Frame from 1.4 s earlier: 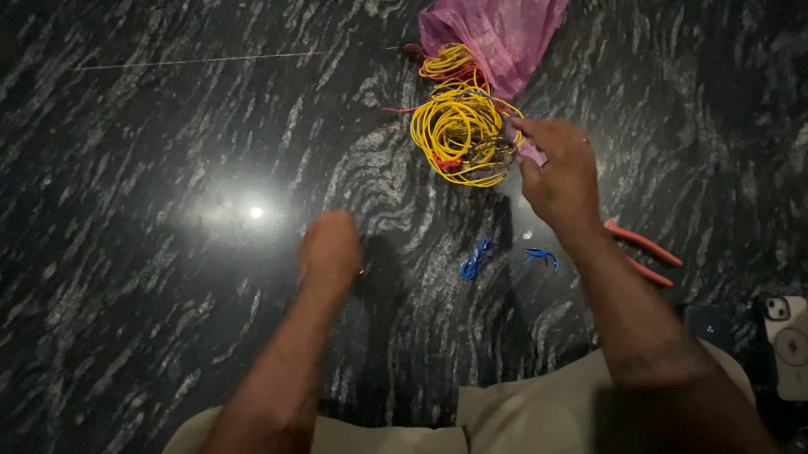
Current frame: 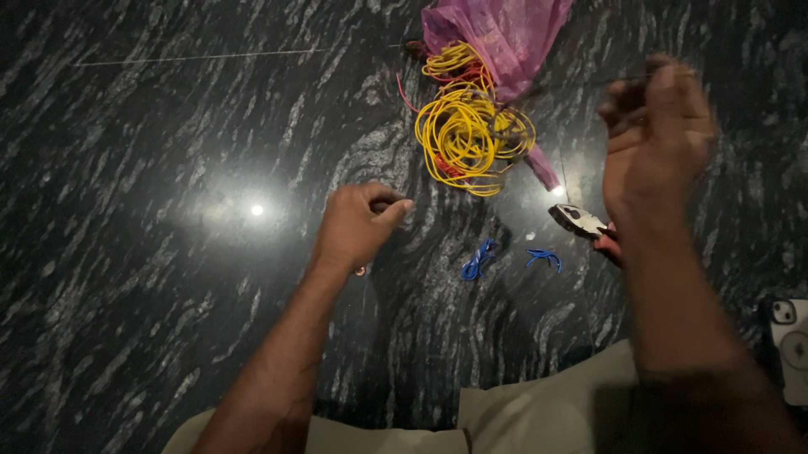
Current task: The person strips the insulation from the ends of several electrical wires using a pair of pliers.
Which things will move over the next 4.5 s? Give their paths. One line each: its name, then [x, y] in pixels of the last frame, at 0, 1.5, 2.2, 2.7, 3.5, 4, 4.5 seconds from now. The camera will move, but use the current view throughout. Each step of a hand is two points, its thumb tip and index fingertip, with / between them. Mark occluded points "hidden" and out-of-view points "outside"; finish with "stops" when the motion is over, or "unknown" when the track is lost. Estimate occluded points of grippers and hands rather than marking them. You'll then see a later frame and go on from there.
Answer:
red-handled pliers: [596, 231] [596, 231] [596, 231] [596, 227] [482, 283] [493, 259] [492, 253]
thin black wire: [596, 86] [485, 184] [468, 211] [426, 228] [423, 196] [432, 203] [441, 213]
left hand: [409, 205]/[399, 200] [435, 249]/[441, 249] [439, 238]/[447, 239] [418, 235]/[421, 233] [414, 204]/[425, 208] [423, 210]/[433, 216] [436, 221]/[439, 232]
right hand: [667, 74]/[652, 69] [517, 158]/[511, 137] [510, 176]/[505, 175] [590, 253]/[607, 219] [484, 283]/[470, 280] [474, 269]/[480, 232] [472, 266]/[469, 258]

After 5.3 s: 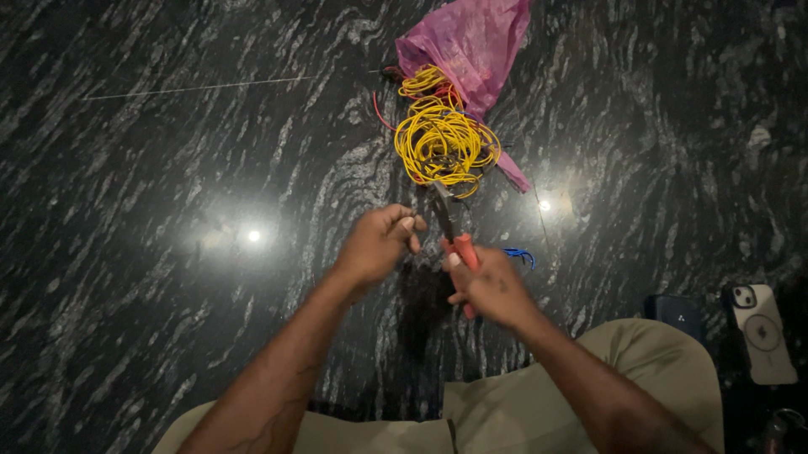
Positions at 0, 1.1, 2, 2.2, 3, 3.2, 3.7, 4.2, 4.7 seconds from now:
red-handled pliers: [460, 247] [457, 244] [449, 262] [448, 260] [453, 264] [451, 264] [454, 249] [450, 240] [462, 244]
thin black wire: [420, 211] [421, 214] [412, 237] [411, 235] [417, 231] [418, 231] [414, 224] [411, 210] [420, 223]
left hand: [413, 220]/[424, 228] [424, 217]/[423, 224] [435, 255]/[399, 261] [434, 252]/[399, 257] [424, 242]/[403, 249] [428, 243]/[404, 250] [439, 237]/[403, 245] [409, 218]/[419, 225] [450, 240]/[408, 243]
right hand: [447, 260]/[440, 250] [457, 256]/[458, 246] [444, 279]/[455, 288] [440, 278]/[455, 297] [432, 278]/[435, 291] [432, 277]/[434, 291] [440, 267]/[438, 273] [442, 259]/[453, 273] [459, 264]/[465, 271]

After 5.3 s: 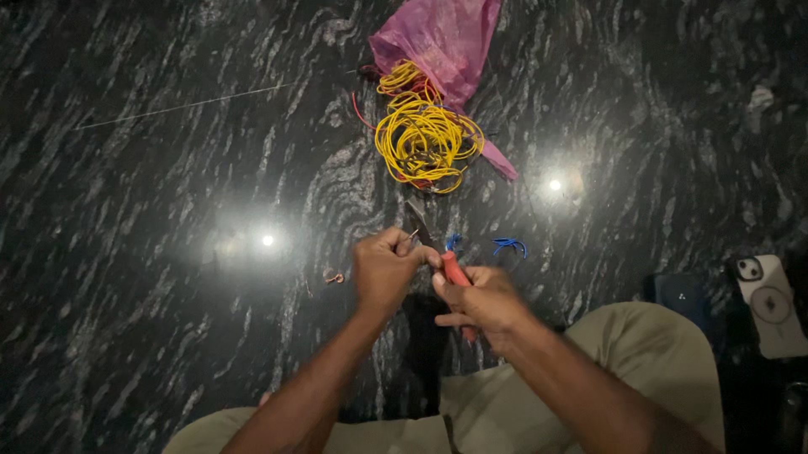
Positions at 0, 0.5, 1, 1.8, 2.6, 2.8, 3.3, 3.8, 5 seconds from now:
red-handled pliers: [447, 260] [447, 261] [442, 253] [440, 240] [441, 236] [463, 228] [423, 261] [436, 239] [438, 257]
thin black wire: [410, 236] [415, 234] [405, 229] [366, 211] [366, 212] [358, 192] [382, 200] [394, 213] [408, 227]
left hand: [434, 251]/[402, 259] [434, 249]/[406, 259] [430, 243]/[387, 252] [390, 215]/[355, 232] [392, 215]/[354, 235] [363, 190]/[342, 225] [372, 194]/[366, 223] [421, 230]/[382, 238] [429, 234]/[394, 249]
right hand: [433, 279]/[443, 292] [433, 281]/[435, 287] [429, 271]/[429, 276] [438, 254]/[429, 260] [423, 248]/[430, 262] [446, 235]/[441, 243] [420, 280]/[419, 293] [430, 256]/[440, 259] [429, 266]/[427, 267]

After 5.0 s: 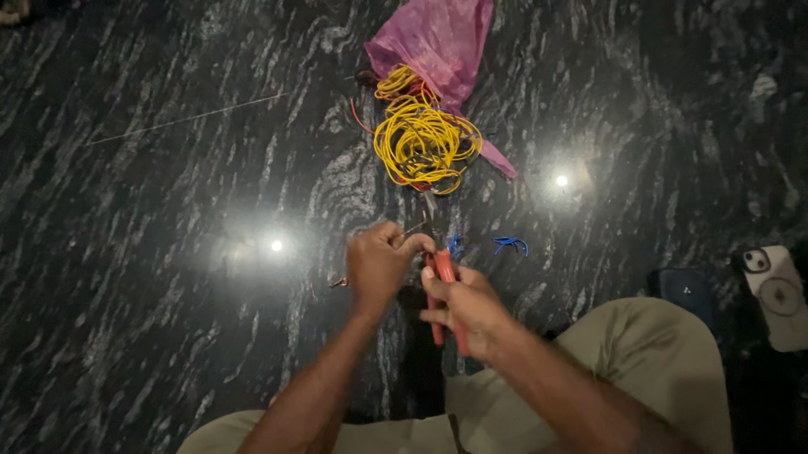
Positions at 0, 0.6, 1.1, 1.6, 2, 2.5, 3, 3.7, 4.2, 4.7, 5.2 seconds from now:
red-handled pliers: [439, 261] [467, 232] [452, 235] [452, 239] [447, 243] [446, 247] [444, 261] [479, 234] [431, 263] [434, 248] [441, 251]
thin black wire: [408, 232] [370, 212] [370, 215] [393, 209] [403, 214] [392, 221] [407, 220] [410, 212] [391, 208] [400, 212] [399, 225]
left hand: [429, 238]/[394, 254] [407, 239]/[350, 230] [410, 242]/[354, 233] [433, 240]/[373, 238] [397, 213]/[407, 229] [425, 224]/[383, 246] [435, 225]/[402, 251] [446, 236]/[392, 243] [377, 198]/[387, 225] [398, 210]/[398, 235] [428, 233]/[392, 252]
right hand: [430, 271]/[429, 271] [475, 251]/[474, 215] [473, 254]/[461, 212] [443, 254]/[456, 258] [436, 252]/[457, 254] [434, 259]/[451, 266] [427, 261]/[431, 284] [466, 247]/[470, 261] [429, 272]/[425, 281] [426, 262]/[438, 272] [432, 266]/[441, 279]

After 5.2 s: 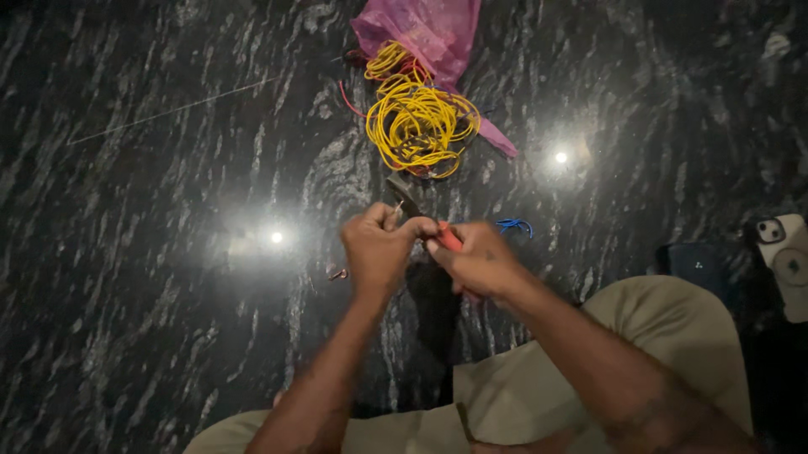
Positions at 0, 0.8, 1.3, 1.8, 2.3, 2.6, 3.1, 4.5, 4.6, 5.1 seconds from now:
red-handled pliers: [442, 233] [535, 198] [444, 239] [447, 236] [437, 229] [440, 238] [441, 251] [446, 232] [443, 230] [441, 227]
thin black wire: [396, 208] [371, 223] [392, 198] [380, 192] [389, 201] [395, 210] [408, 219] [405, 201] stops
left hand: [427, 216]/[390, 237] [396, 215]/[366, 246] [431, 220]/[377, 228] [426, 210]/[375, 220] [432, 221]/[380, 227] [429, 221]/[385, 241] [437, 214]/[404, 245] [404, 202]/[408, 219] [402, 206]/[402, 220] [394, 211]/[401, 210]
right hand: [433, 249]/[443, 262] [516, 184]/[517, 190] [429, 259]/[439, 264] [441, 250]/[438, 250] [431, 244]/[444, 245] [433, 250]/[441, 268] [425, 256]/[418, 262] [439, 242]/[438, 241] [438, 240]/[442, 242] [440, 240]/[449, 240]

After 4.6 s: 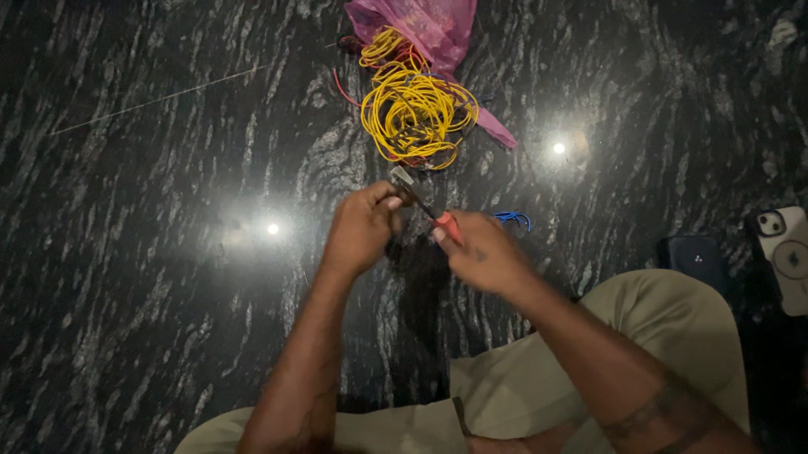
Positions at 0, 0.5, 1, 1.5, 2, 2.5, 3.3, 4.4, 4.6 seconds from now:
red-handled pliers: [442, 222] [439, 218] [440, 221] [450, 232] [451, 242] [457, 227] [416, 260] [432, 243] [443, 231]
thin black wire: [400, 192] [398, 192] [401, 195] [402, 210] [410, 210] [376, 186] [372, 189] [385, 188] [385, 188]
left hand: [400, 197]/[400, 211] [391, 202]/[399, 202] [393, 204]/[402, 204] [435, 223]/[394, 237] [435, 226]/[398, 240] [373, 175]/[379, 201] [340, 160]/[346, 153] [385, 201]/[381, 168] [388, 196]/[387, 188]
right hand: [436, 232]/[441, 234] [438, 232]/[448, 232] [434, 231]/[444, 230] [438, 249]/[456, 266] [438, 246]/[437, 266] [448, 221]/[441, 240] [410, 266]/[400, 278] [422, 247]/[438, 276] [430, 235]/[445, 264]

